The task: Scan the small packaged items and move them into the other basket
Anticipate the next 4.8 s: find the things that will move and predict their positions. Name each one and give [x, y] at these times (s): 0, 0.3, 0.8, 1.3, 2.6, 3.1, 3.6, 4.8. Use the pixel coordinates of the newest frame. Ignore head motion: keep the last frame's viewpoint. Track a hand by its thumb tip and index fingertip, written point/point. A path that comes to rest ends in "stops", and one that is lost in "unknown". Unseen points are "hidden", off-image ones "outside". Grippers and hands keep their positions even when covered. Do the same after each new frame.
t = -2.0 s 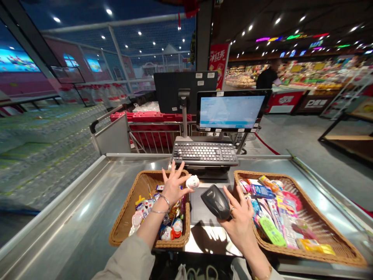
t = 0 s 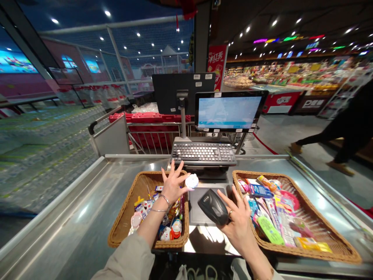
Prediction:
black handheld barcode scanner: [213, 207] [213, 207] [211, 209] [211, 211] [227, 208] [240, 209] [254, 214] [309, 227]
white egg-shaped candy: [192, 181] [190, 181] [186, 185] [186, 185] [200, 183] [212, 183] [224, 184] [255, 195]
left hand: [190, 189]/[191, 176] [188, 189]/[190, 174] [183, 192]/[188, 178] [182, 192]/[187, 178] [198, 191]/[202, 176] [209, 191]/[214, 175] [220, 192]/[225, 177] [250, 203]/[257, 189]
right hand: [221, 216]/[216, 211] [221, 216]/[218, 210] [216, 218]/[214, 211] [214, 218]/[214, 214] [237, 216]/[230, 205] [247, 218]/[244, 209] [257, 224]/[258, 218] [303, 233]/[321, 224]

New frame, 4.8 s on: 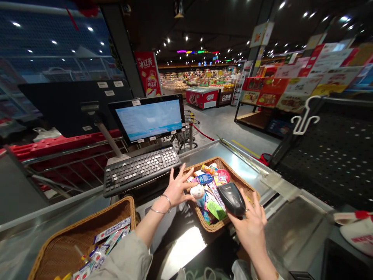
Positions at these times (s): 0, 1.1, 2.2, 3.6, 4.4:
black handheld barcode scanner: [231, 199] [234, 194] [174, 204] [154, 221] [158, 219]
left hand: [195, 202]/[198, 185] [203, 184]/[200, 168] [143, 218]/[133, 199] [125, 273]/[121, 270] outside/[128, 272]
right hand: [229, 207]/[236, 193] [229, 201]/[236, 193] [172, 216]/[177, 201] [152, 234]/[158, 220] [157, 232]/[161, 220]

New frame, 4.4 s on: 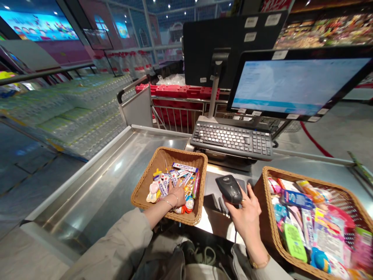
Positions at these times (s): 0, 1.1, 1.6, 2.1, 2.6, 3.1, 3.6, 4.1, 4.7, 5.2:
black handheld barcode scanner: [229, 189] [231, 190] [231, 192] [232, 195] [237, 198] [238, 198] [239, 198] [242, 201] [251, 206] [257, 210]
yellow wrapped lollipop: hidden [188, 174] [197, 171] [207, 170] [218, 173] [223, 172] [223, 173] [227, 173] [236, 175] [242, 174]
left hand: [184, 199]/[186, 196] [177, 176]/[178, 178] [181, 171]/[183, 171] [192, 168]/[193, 168] [201, 168]/[204, 169] [205, 168]/[208, 169] [205, 167]/[209, 168] [210, 168]/[212, 169] [219, 167]/[221, 169] [224, 167]/[225, 168]
right hand: [227, 198]/[230, 191] [229, 199]/[234, 188] [230, 203]/[232, 201] [235, 206]/[236, 205] [241, 210]/[242, 210] unknown

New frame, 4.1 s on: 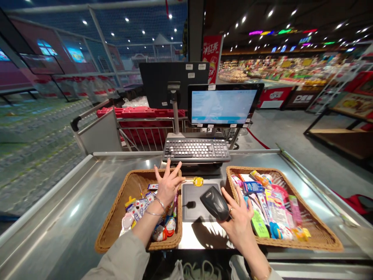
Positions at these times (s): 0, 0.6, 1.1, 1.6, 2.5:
black handheld barcode scanner: [214, 204] [222, 206] [226, 208] [234, 208] [266, 211]
yellow wrapped lollipop: [198, 182] [205, 181] [209, 179] [216, 179] [239, 182]
left hand: [182, 181]/[185, 181] [189, 178]/[192, 179] [194, 177]/[195, 178] [199, 174]/[202, 175] [224, 175]/[224, 176]
right hand: [219, 214]/[221, 215] [229, 216]/[227, 214] [234, 218]/[231, 217] [239, 218]/[237, 213] [263, 219]/[272, 207]

